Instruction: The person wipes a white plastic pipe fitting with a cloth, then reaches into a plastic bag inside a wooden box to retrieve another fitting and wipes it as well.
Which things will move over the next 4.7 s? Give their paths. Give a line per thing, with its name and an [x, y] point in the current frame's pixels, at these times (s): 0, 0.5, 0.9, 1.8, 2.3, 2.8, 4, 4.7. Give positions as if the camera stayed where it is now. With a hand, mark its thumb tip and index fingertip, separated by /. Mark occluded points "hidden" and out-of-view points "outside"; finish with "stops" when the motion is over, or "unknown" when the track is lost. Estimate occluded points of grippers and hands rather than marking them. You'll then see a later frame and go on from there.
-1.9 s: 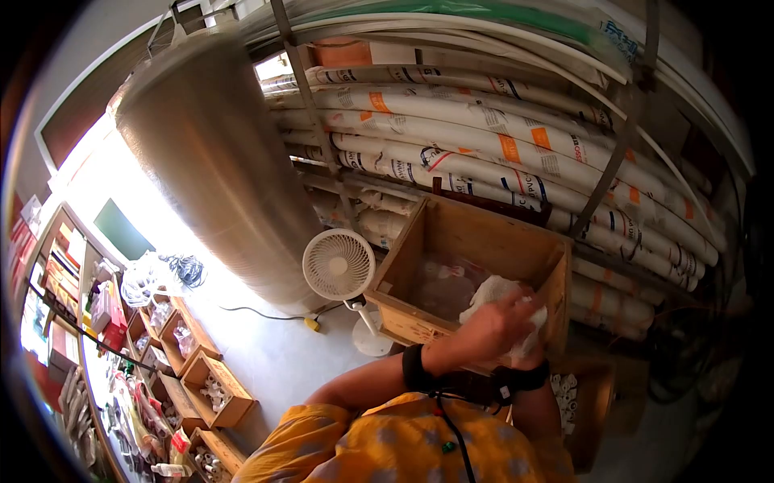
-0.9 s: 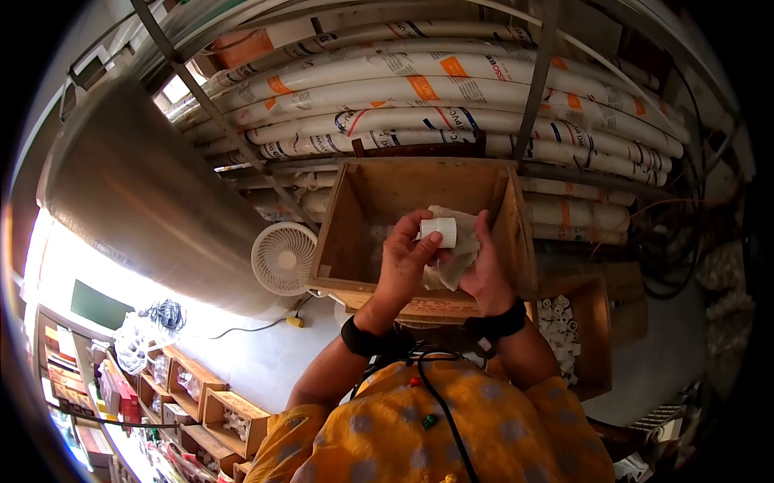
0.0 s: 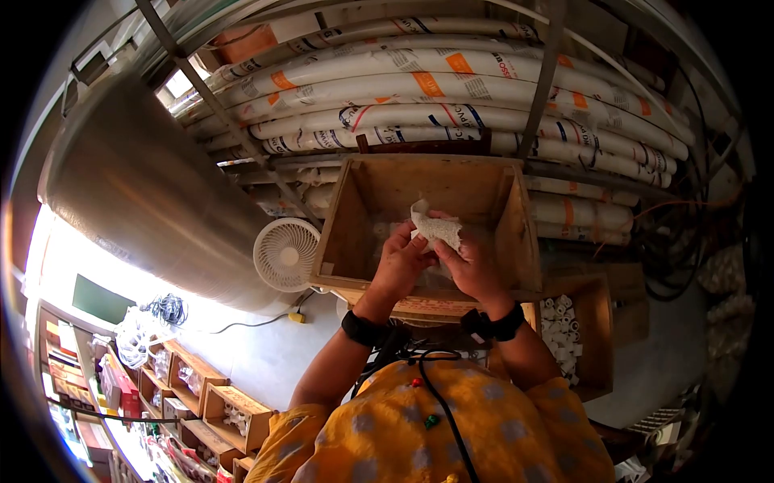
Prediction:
white plastic pipe fitting: [426, 232] [432, 241] [437, 241] [445, 238] [450, 237] [420, 218] [436, 241] [440, 244]
off-white cloth: [438, 228] [452, 226] [460, 225] [428, 239] [480, 248] [454, 249] [458, 241] [463, 242]
left hand: [420, 232]/[431, 224] [439, 248]/[442, 235] [437, 248]/[437, 230] [433, 246]/[431, 221] [450, 250]/[444, 216] [423, 228]/[410, 206] [439, 254]/[436, 224] [446, 258]/[438, 228]
right hand: [436, 243]/[431, 225] [445, 236]/[441, 234] [462, 228]/[448, 226] [479, 227]/[458, 233] [475, 230]/[456, 222] [460, 226]/[439, 225] [455, 234]/[448, 220] [459, 227]/[447, 223]

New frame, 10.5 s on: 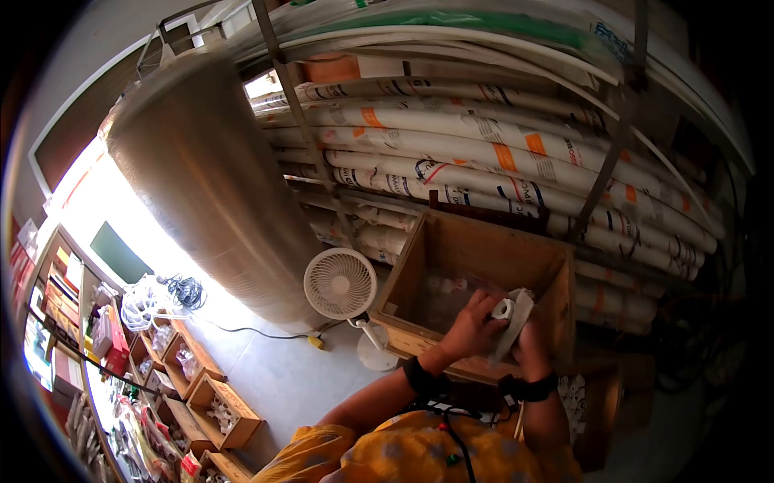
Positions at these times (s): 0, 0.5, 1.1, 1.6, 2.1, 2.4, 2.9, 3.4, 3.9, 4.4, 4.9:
left hand: [503, 322]/[505, 294] [507, 324]/[502, 297] [501, 323]/[498, 294] [498, 317]/[497, 293] [502, 317]/[499, 295] [496, 306]/[500, 293] [489, 299]/[501, 294] [500, 308]/[500, 298] [500, 322]/[496, 294] [505, 324]/[504, 301] [497, 324]/[497, 296]

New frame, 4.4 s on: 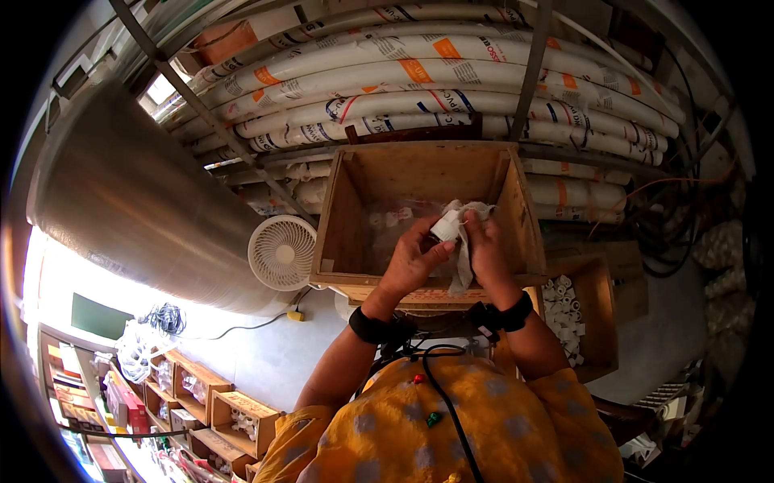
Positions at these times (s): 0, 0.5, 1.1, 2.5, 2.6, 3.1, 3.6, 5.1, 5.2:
right hand: [467, 214]/[457, 219] [460, 216]/[454, 220] [462, 216]/[458, 219] [450, 222]/[449, 218] [455, 220]/[452, 217] [451, 220]/[452, 219] [465, 214]/[458, 219] stops

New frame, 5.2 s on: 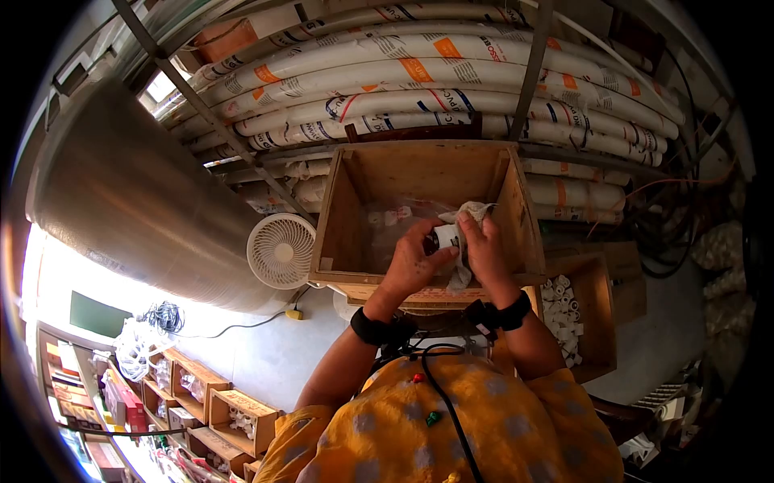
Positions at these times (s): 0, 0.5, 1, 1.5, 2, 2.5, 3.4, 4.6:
white plastic pipe fitting: [447, 238] [444, 234] [446, 234] [440, 232] [436, 237] [423, 219] [434, 228] [431, 237]
off-white cloth: [466, 222] [461, 228] [466, 238] [464, 229] [460, 216] [444, 229] [477, 239] [471, 244]
left hand: [448, 253]/[441, 226] [446, 251]/[437, 222] [445, 246]/[445, 222] [437, 238]/[444, 222] [420, 237]/[439, 222] [408, 223]/[421, 203] [430, 235]/[430, 217] [428, 239]/[433, 223]
right hand: [465, 213]/[458, 218] [460, 212]/[454, 220] [469, 211]/[457, 214] [460, 218]/[453, 217] [470, 213]/[459, 213] [448, 222]/[440, 216] [449, 228]/[441, 212] [443, 247]/[446, 219]

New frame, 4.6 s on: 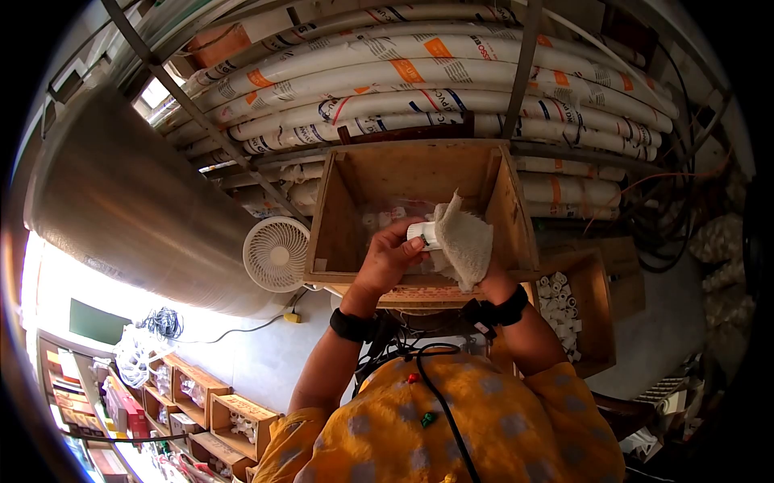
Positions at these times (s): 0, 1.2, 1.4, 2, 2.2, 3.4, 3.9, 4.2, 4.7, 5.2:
left hand: [419, 238]/[424, 222] [424, 242]/[422, 220] [432, 249]/[423, 223] [427, 248]/[424, 222] [432, 248]/[425, 222] [433, 250]/[424, 223] [436, 248]/[424, 225] [430, 249]/[422, 224] stops
right hand: [436, 245]/[439, 217] [437, 242]/[440, 213] [432, 244]/[435, 218] [439, 233]/[436, 214] [445, 225]/[437, 212] [436, 232]/[432, 219] [438, 233]/[437, 218] [436, 226]/[435, 219] [442, 229]/[436, 223] [444, 225]/[436, 218]

